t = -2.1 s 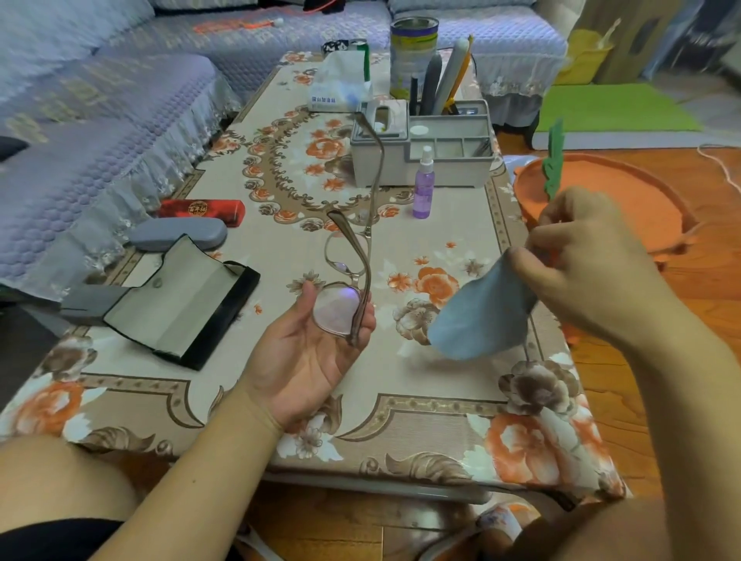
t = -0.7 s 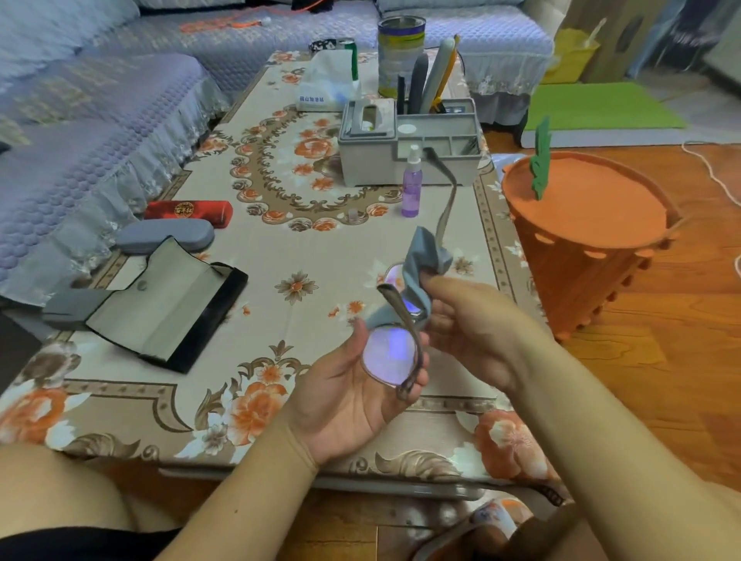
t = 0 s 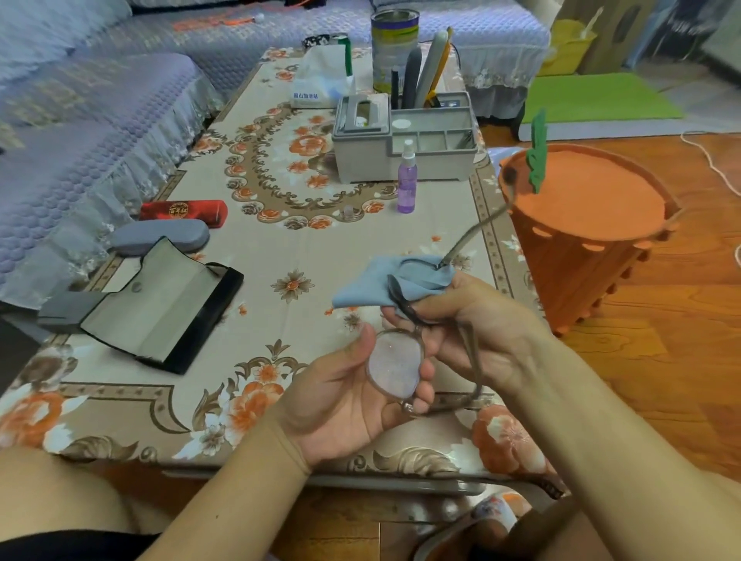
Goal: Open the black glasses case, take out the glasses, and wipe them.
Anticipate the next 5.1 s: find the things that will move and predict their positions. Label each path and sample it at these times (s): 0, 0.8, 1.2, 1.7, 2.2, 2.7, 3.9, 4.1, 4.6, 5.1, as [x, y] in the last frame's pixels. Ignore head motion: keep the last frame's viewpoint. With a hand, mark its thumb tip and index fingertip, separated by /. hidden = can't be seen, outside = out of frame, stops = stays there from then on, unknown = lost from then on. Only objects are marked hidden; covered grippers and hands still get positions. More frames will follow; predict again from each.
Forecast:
thin-framed eyeglasses: [411, 329] [422, 329] [370, 310] [388, 316] [383, 314] [377, 308] [406, 344] [411, 345] [407, 329] [392, 335]
light blue cleaning cloth: [394, 285] [408, 285] [496, 290] [427, 311] [410, 294] [465, 306] [383, 307] [395, 310] [393, 297] [380, 302]
left hand: [389, 328]/[443, 353] [406, 329]/[448, 352] [349, 318]/[399, 332] [371, 323]/[421, 343] [360, 318]/[407, 333] [352, 312]/[405, 329] [389, 345]/[437, 362] [397, 350]/[442, 364] [382, 324]/[430, 345] [373, 325]/[427, 350]
right hand: [400, 312]/[380, 273] [404, 278]/[397, 267] [511, 290]/[506, 279] [432, 314]/[432, 280] [425, 301]/[406, 279] [459, 248]/[453, 233] [408, 281]/[379, 281] [405, 287]/[388, 279] [399, 304]/[388, 279] [389, 307]/[376, 278]

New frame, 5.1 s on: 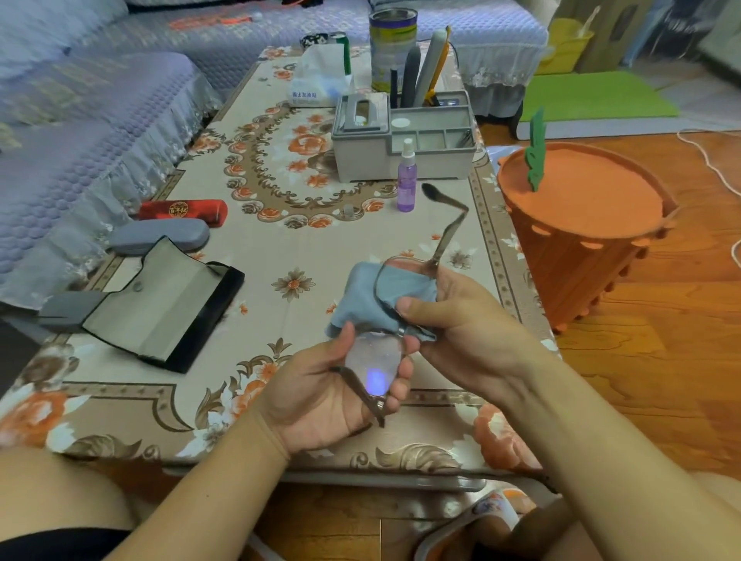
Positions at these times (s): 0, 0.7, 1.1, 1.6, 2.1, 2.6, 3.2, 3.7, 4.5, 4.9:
thin-framed eyeglasses: [394, 333] [404, 329] [409, 347] [404, 341] [411, 338] [328, 317] [303, 289] [307, 300] [373, 337] [367, 359]
light blue cleaning cloth: [382, 301] [392, 285] [398, 302] [390, 312] [414, 300] [469, 289] [423, 328] [403, 341] [368, 354] [363, 379]
left hand: [374, 323]/[428, 348] [389, 324]/[443, 344] [397, 344]/[439, 363] [390, 336]/[441, 360] [393, 338]/[440, 353] [319, 327]/[371, 336] [309, 313]/[337, 303] [300, 333]/[333, 304] [364, 372]/[366, 305] [296, 251]/[369, 283]
right hand: [391, 305]/[377, 277] [420, 272]/[403, 255] [404, 276]/[400, 269] [391, 323]/[379, 301] [418, 265]/[407, 273] [468, 253]/[468, 248] [435, 287]/[410, 300] [409, 300]/[390, 310] [368, 344]/[396, 318] [362, 363]/[382, 343]

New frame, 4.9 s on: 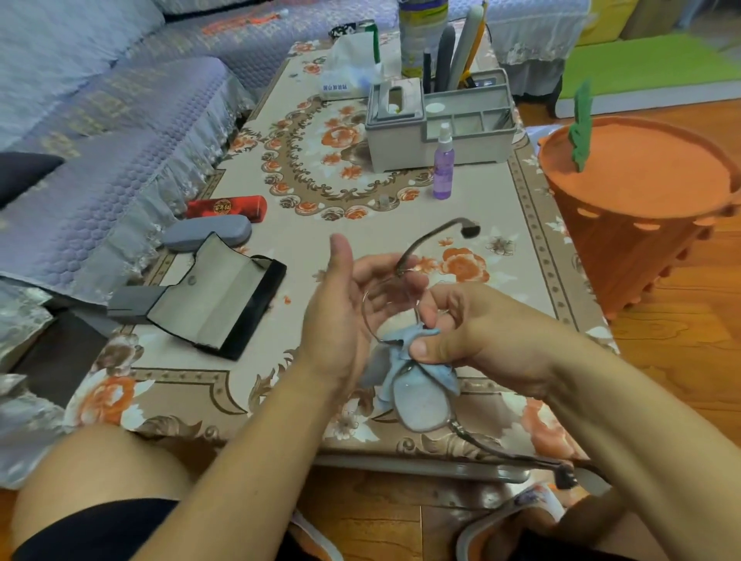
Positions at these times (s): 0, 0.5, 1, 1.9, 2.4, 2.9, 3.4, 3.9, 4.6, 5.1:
thin-framed eyeglasses: [415, 345] [397, 339] [360, 318] [389, 318] [384, 318] [405, 336] [395, 329] [396, 323] [405, 339] [401, 333]
light blue cleaning cloth: [411, 364] [417, 345] [444, 322] [403, 380] [401, 383] [414, 400] [409, 387] [407, 385] [408, 401] [414, 392]
left hand: [343, 239]/[413, 270] [282, 234]/[377, 262] [225, 233]/[329, 242] [275, 216]/[376, 241] [275, 207]/[372, 243] [318, 216]/[404, 262] [294, 204]/[382, 251] [299, 202]/[387, 248] [319, 219]/[397, 264] [309, 214]/[386, 262]
right hand: [408, 349]/[429, 328] [429, 323]/[439, 309] [450, 285]/[420, 307] [379, 380]/[394, 358] [389, 331]/[392, 364] [373, 356]/[386, 368] [401, 343]/[360, 348] [393, 350]/[376, 351] [365, 376]/[362, 346] [410, 365]/[355, 329]

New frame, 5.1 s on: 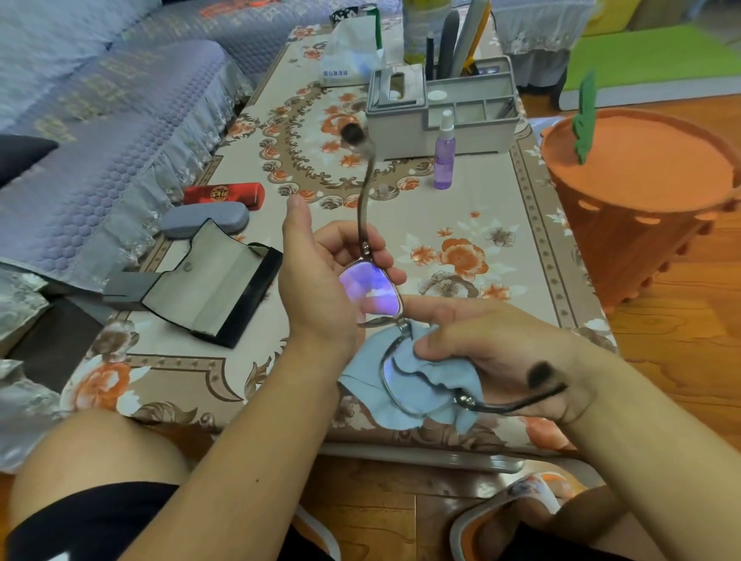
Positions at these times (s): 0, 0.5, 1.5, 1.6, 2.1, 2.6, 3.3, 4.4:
thin-framed eyeglasses: [398, 320] [398, 324] [374, 299] [368, 299] [377, 289] [380, 295] [394, 297] [397, 310]
light blue cleaning cloth: [411, 379] [406, 388] [440, 300] [441, 293] [423, 341] [399, 359] [407, 366] [400, 377]
left hand: [307, 198]/[384, 248] [307, 201]/[398, 244] [256, 185]/[348, 215] [249, 192]/[339, 212] [266, 169]/[353, 206] [276, 172]/[363, 214] [298, 168]/[385, 210] [320, 190]/[392, 233]
right hand: [408, 353]/[352, 316] [378, 384]/[380, 362] [456, 246]/[421, 272] [458, 242]/[418, 268] [431, 356]/[395, 341] [403, 333]/[387, 325] [393, 350]/[391, 349] [381, 344]/[379, 353]

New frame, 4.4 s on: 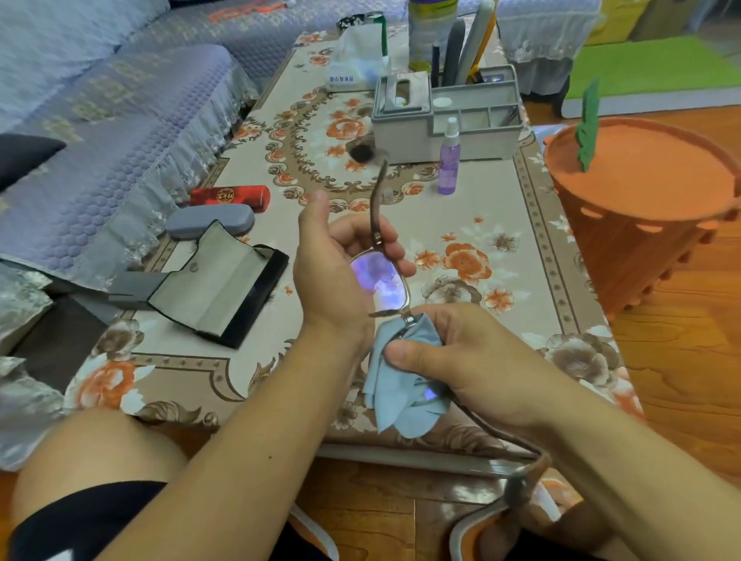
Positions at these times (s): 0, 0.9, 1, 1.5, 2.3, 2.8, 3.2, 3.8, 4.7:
thin-framed eyeglasses: [403, 313] [412, 308] [417, 308] [419, 312] [412, 299] [408, 306] [405, 305] [349, 258] [402, 286]
light blue cleaning cloth: [405, 379] [415, 371] [416, 376] [415, 379] [412, 360] [418, 399] [409, 357] [431, 394] [412, 362]
left hand: [330, 194]/[400, 237] [331, 182]/[407, 227] [336, 179]/[414, 226] [340, 185]/[418, 229] [331, 163]/[406, 210] [354, 159]/[417, 212] [344, 177]/[403, 228] [316, 119]/[371, 176] [320, 149]/[395, 196]
right hand: [387, 346]/[385, 356] [403, 346]/[384, 346] [405, 352]/[391, 348] [404, 363]/[389, 355] [410, 343]/[384, 342] [414, 400]/[383, 396] [405, 347]/[386, 352] [413, 377]/[415, 383] [402, 365]/[396, 349]

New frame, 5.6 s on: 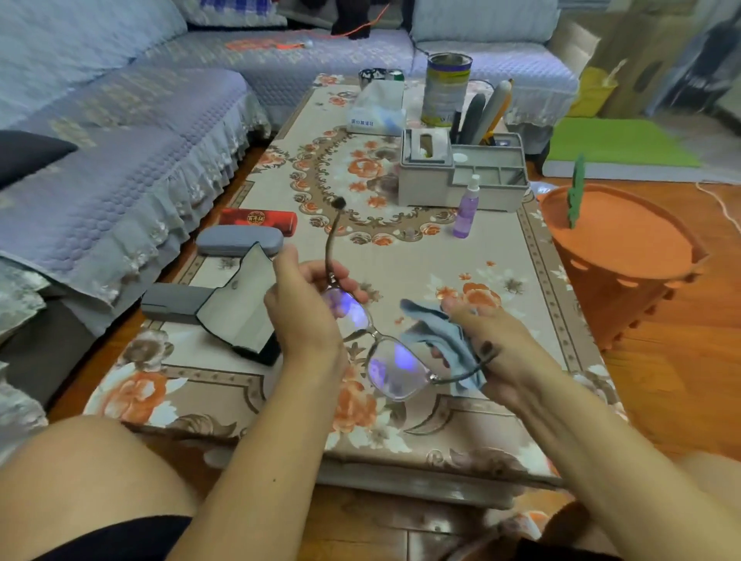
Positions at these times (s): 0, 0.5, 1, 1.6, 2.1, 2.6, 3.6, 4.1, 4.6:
thin-framed eyeglasses: [373, 333] [284, 310] [261, 313] [364, 321] [372, 326] stops
light blue cleaning cloth: [446, 341] [463, 309] [463, 309] [463, 309] [463, 309] [464, 318] [270, 300] [228, 331] [288, 301]
left hand: [299, 245]/[349, 272] [189, 274]/[235, 271] [181, 283]/[235, 283] [294, 305]/[310, 298] [312, 319]/[329, 313] [364, 287]/[382, 293] [340, 291]/[362, 285] [327, 290]/[344, 314] [311, 278]/[315, 251]
right hand: [444, 301]/[421, 326] [405, 323]/[399, 301] [358, 306]/[360, 308] [441, 342]/[428, 324] [507, 331]/[520, 324] [498, 332]/[502, 326] [396, 256]/[392, 267] [368, 320]/[371, 325] [409, 289]/[430, 259]

